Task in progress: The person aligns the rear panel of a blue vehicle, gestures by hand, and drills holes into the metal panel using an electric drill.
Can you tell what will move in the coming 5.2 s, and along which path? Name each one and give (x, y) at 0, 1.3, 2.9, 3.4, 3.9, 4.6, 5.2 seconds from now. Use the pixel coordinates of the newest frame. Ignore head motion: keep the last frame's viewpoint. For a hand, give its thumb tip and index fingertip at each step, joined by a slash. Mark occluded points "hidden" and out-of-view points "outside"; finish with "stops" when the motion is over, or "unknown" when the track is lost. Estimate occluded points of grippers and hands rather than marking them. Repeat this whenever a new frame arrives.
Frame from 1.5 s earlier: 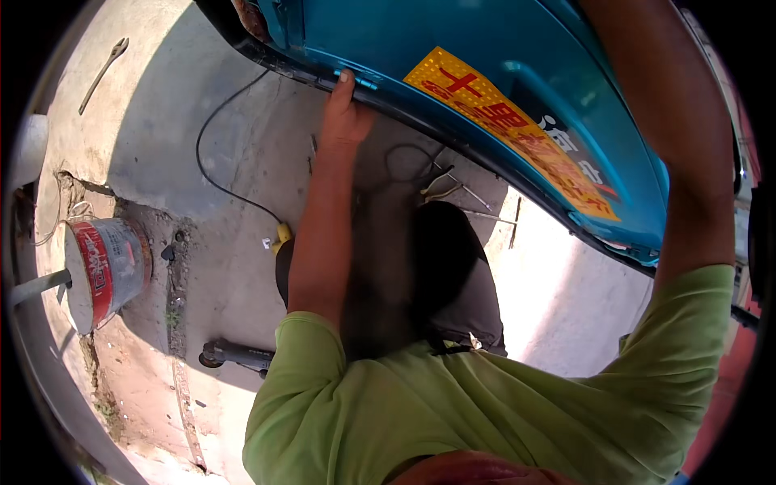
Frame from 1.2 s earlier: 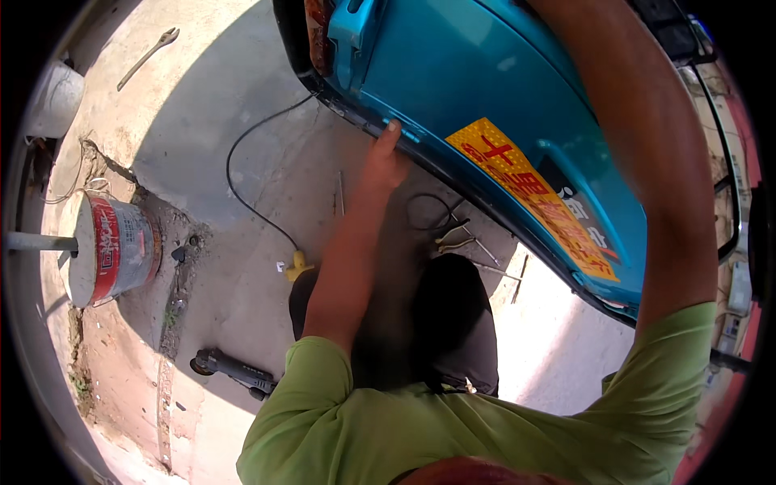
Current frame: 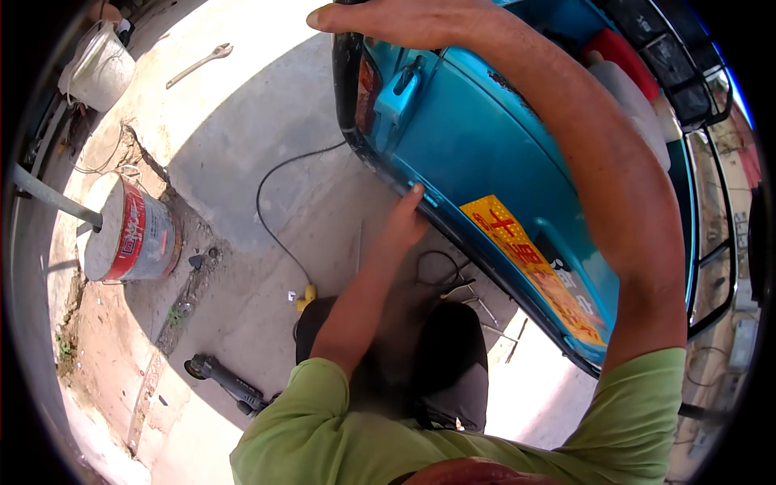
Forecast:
left hand: (416, 182)/(428, 173) (389, 182)/(422, 165) (403, 185)/(420, 190) (352, 252)/(348, 248) (344, 228)/(341, 230) (310, 215)/(316, 201) (298, 211)/(304, 205)
right hand: (324, 11)/(378, 22) (328, 10)/outside unknown

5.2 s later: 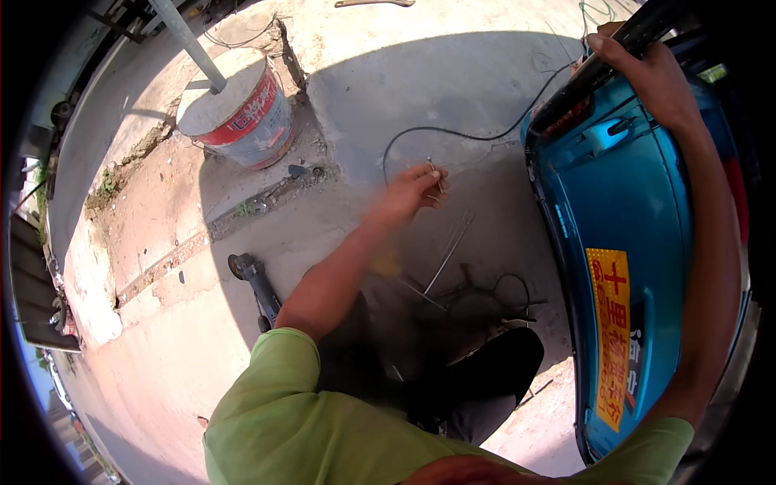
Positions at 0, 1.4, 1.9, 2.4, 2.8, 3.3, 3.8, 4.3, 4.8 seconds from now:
small metal bolt: (434, 172) (358, 172) hidden hidden hidden hidden hidden hidden hidden
left hand: (437, 175)/(443, 173) (396, 186)/(391, 184) (430, 203)/(426, 200) (449, 216)/(447, 213) (454, 220)/(449, 217) (460, 217)/(456, 211) (436, 130)/(403, 94) (511, 170)/(530, 188) (527, 164)/(553, 166)

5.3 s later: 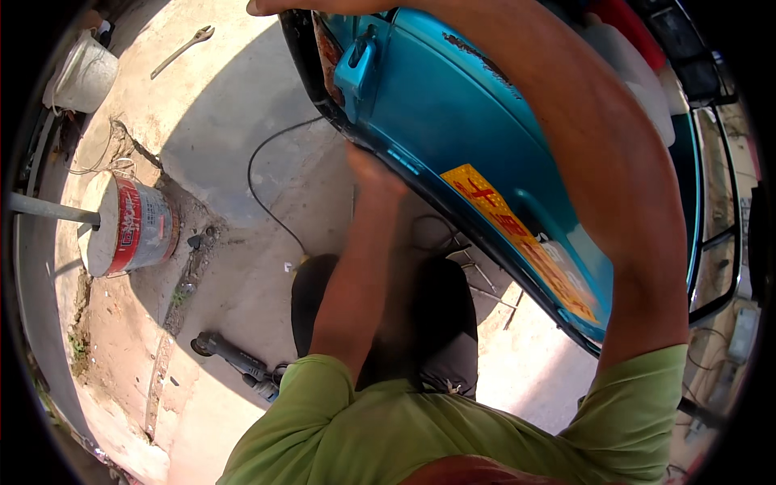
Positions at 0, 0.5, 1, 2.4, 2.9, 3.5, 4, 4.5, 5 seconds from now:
dark grey angle grinder: (234, 355) (234, 355) (234, 355) (231, 355) (224, 350) (219, 304) (228, 265) (237, 262) (237, 262)
blue electric drill: (266, 388) (266, 388) (266, 388) (266, 388) (266, 388) hidden hidden (284, 403) (277, 396)
left hand: (352, 125)/(385, 108) (370, 140)/(412, 123) (287, 213)/(299, 216) (262, 365)/(254, 368) (246, 346)/(241, 354) (244, 307)/(234, 313) (252, 273)/(239, 275) (279, 370)/(251, 370) (273, 365)/(257, 369)
right hand: outside outside outside outside outside outside (277, 3)/outside outside outside

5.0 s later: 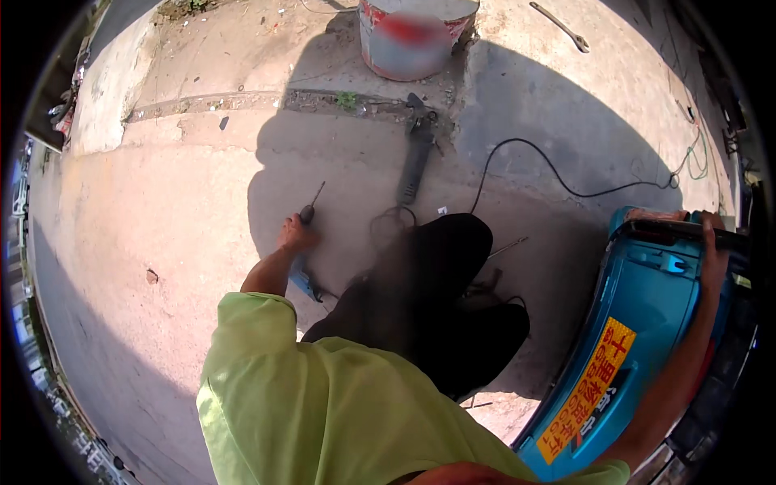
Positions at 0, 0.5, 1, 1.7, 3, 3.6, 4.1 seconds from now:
blue electric drill: (299, 261) (329, 215) stops
left hand: (316, 236)/(298, 219) (343, 197)/(324, 179) (311, 203)/(297, 193) (271, 291)/(282, 283) (391, 323)/(388, 299) (413, 316)/(411, 294) (417, 318)/(419, 293)
right hand: (709, 225)/(706, 214) (708, 239)/(704, 231) (702, 222)/(701, 224) (702, 222)/(696, 214) (690, 187)/(685, 186) (692, 183)/(686, 188) (693, 201)/(687, 199)

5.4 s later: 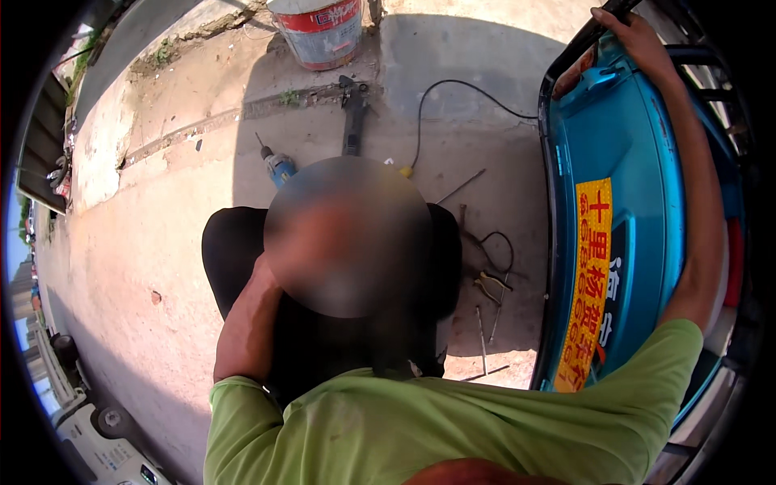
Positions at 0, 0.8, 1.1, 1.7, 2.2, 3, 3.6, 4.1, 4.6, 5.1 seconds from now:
left hand: (363, 243)/(367, 211) (361, 243)/(359, 214) (360, 244)/(360, 211) (366, 245)/(368, 213) (370, 242)/(373, 211) (396, 219)/(400, 199) (448, 141)/(453, 133) (457, 143)/(457, 142) (440, 83)/(426, 55) (480, 3)/outside
right hand: (600, 17)/(603, 14) (604, 18)/(615, 31) (609, 20)/(617, 28) (608, 23)/(615, 35) (608, 27)/(617, 38) (590, 11)/(600, 20) (596, 28)/(653, 64) (580, 31)/(644, 48) (587, 43)/(649, 52) (586, 40)/(648, 50)

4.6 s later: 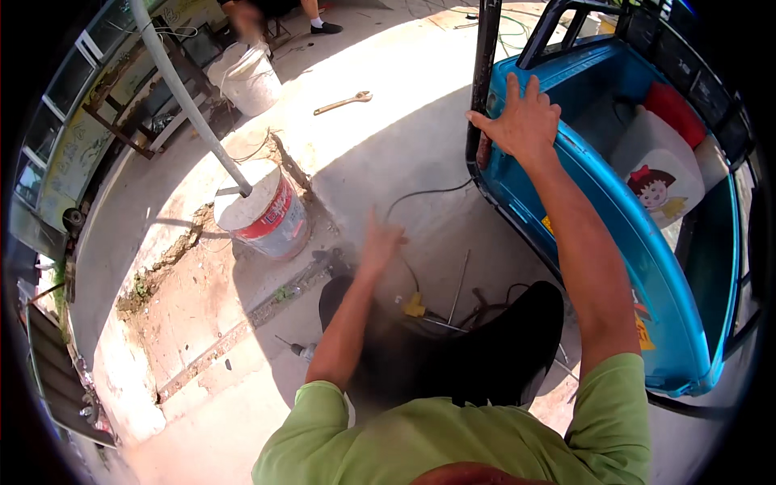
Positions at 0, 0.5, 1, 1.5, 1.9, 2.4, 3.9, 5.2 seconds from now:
left hand: (398, 224)/(371, 206) (406, 177)/(353, 142) (400, 169)/(360, 134) (394, 176)/(330, 139) (387, 167)/(350, 139) (426, 277)/(427, 280) (444, 285)/(442, 284) (483, 185)/(513, 171)
right hand: (476, 115)/(516, 74) (474, 114)/(515, 75) (474, 115)/(514, 77) (474, 117)/(513, 77) (481, 115)/(520, 76) (471, 113)/(509, 72) (461, 112)/(503, 73) (483, 123)/(523, 82)

